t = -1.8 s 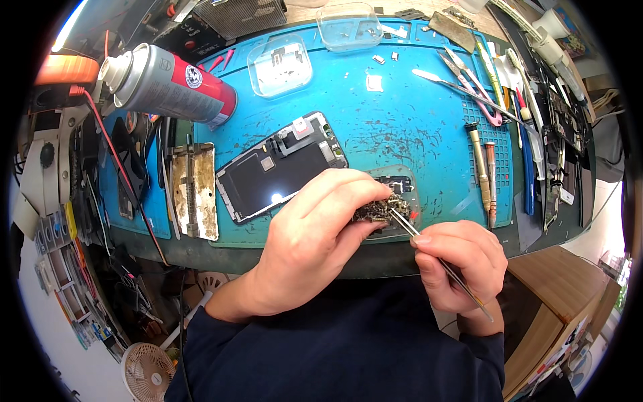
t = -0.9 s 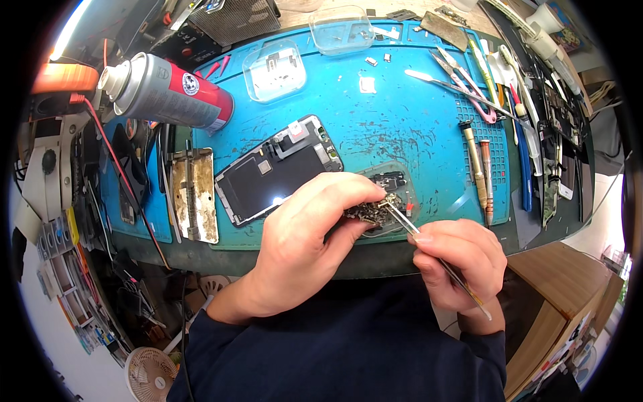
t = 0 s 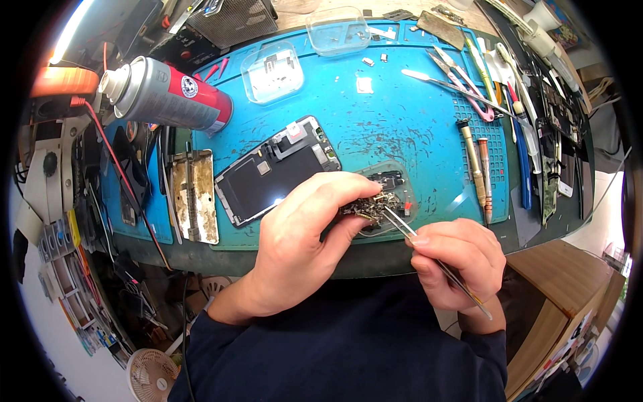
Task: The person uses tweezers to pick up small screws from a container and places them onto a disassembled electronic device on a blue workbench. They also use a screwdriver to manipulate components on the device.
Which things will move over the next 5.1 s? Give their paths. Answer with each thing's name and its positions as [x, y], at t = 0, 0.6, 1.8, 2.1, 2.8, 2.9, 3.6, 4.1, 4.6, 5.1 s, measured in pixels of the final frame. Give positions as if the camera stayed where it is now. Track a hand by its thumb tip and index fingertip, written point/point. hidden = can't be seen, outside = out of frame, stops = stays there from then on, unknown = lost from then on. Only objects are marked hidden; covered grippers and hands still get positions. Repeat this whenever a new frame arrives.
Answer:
left hand: [355, 215]/[372, 187] [350, 216]/[369, 189] [355, 219]/[372, 186] [356, 217]/[373, 186] [361, 217]/[374, 182] [361, 217]/[374, 182] [366, 215]/[377, 182] [367, 216]/[376, 181] stops

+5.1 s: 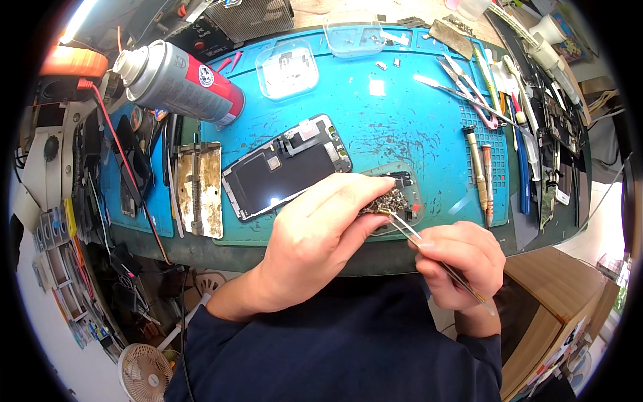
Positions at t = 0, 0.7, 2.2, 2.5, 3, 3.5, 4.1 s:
metal tweezers: [443, 263] [448, 259] [454, 251] [445, 261] [443, 262] [436, 264] [437, 266]
right hand: [407, 261]/[418, 244] [411, 253]/[422, 236] [421, 236]/[428, 228] [410, 258]/[420, 242] [405, 257]/[417, 241] [401, 260]/[411, 243] [403, 260]/[412, 244]

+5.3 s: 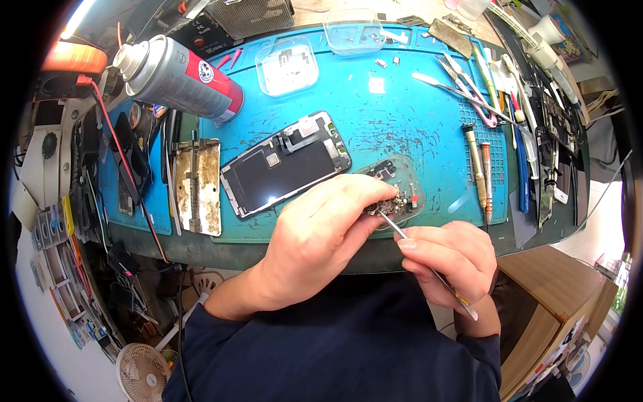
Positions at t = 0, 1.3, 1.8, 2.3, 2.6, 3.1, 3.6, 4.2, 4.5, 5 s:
metal tweezers: [428, 265] [442, 259] [439, 262] [447, 262] [438, 263] [441, 262] [441, 262] [433, 264] [437, 263] [439, 263]
left hand: [372, 218]/[387, 189] [376, 216]/[385, 188] [383, 217]/[386, 195] [380, 218]/[384, 188] [380, 219]/[384, 186] [385, 219]/[383, 188] [378, 218]/[382, 188] stops
right hand: [396, 257]/[400, 243] [406, 250]/[415, 237] [405, 254]/[414, 241] [411, 253]/[422, 240] [407, 253]/[413, 239] [410, 251]/[417, 239] [409, 250]/[416, 238] [402, 256]/[408, 242] [405, 252]/[412, 240] [408, 254]/[416, 242]

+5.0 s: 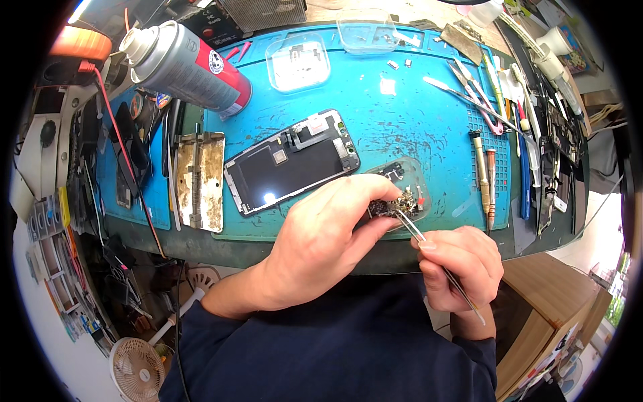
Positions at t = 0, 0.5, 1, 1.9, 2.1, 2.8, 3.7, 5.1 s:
clump of small screws: [394, 205] [393, 206] [394, 206] [395, 206] [395, 206] [396, 206] [408, 205] [399, 209]

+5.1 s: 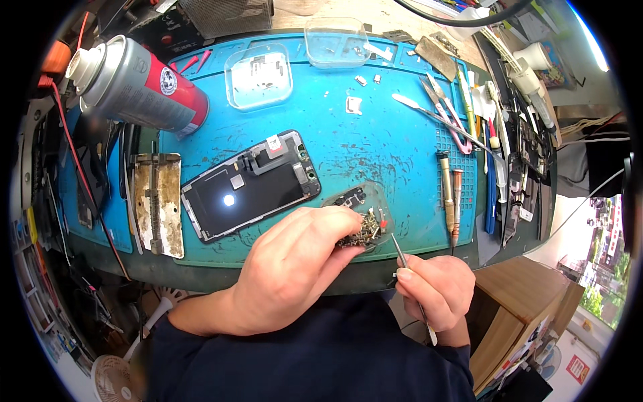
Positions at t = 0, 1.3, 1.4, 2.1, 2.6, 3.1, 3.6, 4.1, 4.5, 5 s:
silver precision screwdriver with red cap: [456, 208] [453, 195] [455, 195] [470, 223] [473, 251] [463, 276] [465, 278] [462, 277] [459, 260] [367, 136]
left hand: [352, 249]/[354, 225] [340, 239]/[360, 211] [341, 242]/[360, 212] [343, 234]/[352, 216] [362, 245]/[378, 231] [367, 251]/[375, 244] [371, 265]/[374, 257] [369, 271]/[374, 259] [342, 247]/[343, 208] [315, 241]/[319, 181]
right hand: [397, 273]/[404, 265] [455, 202]/[465, 193] [456, 201]/[466, 189] [460, 222]/[511, 171] [475, 253]/[540, 205] [457, 279]/[534, 241] [467, 290]/[532, 236] [465, 294]/[528, 225] [460, 266]/[542, 216] [346, 149]/[370, 61]

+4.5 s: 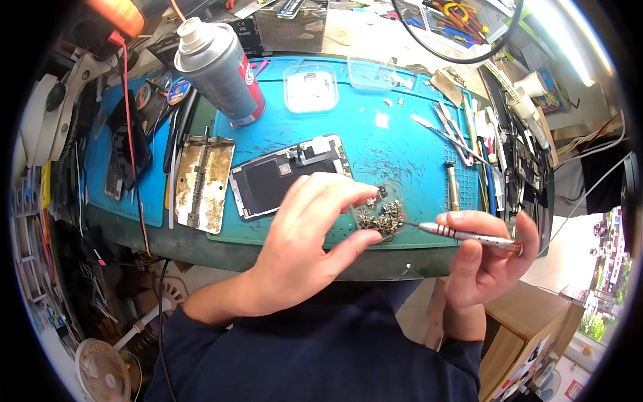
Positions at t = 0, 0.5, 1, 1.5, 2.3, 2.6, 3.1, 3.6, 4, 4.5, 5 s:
silver precision screwdriver with red cap: [465, 236] [397, 138] [389, 139] [387, 139] [385, 146] [386, 149] [382, 149] [380, 147] [384, 146] [365, 146] [363, 148]
left hand: [368, 234]/[374, 196] [340, 235]/[352, 178] [345, 236]/[350, 184] stops
right hand: [466, 244]/[528, 201] [381, 149]/[404, 86] [378, 153]/[399, 92] [376, 151]/[398, 93] [381, 158]/[378, 112] [378, 162]/[373, 123] [374, 160]/[369, 119] [373, 160]/[371, 113] [381, 156]/[377, 112] [381, 157]/[377, 93] [378, 169]/[375, 112]

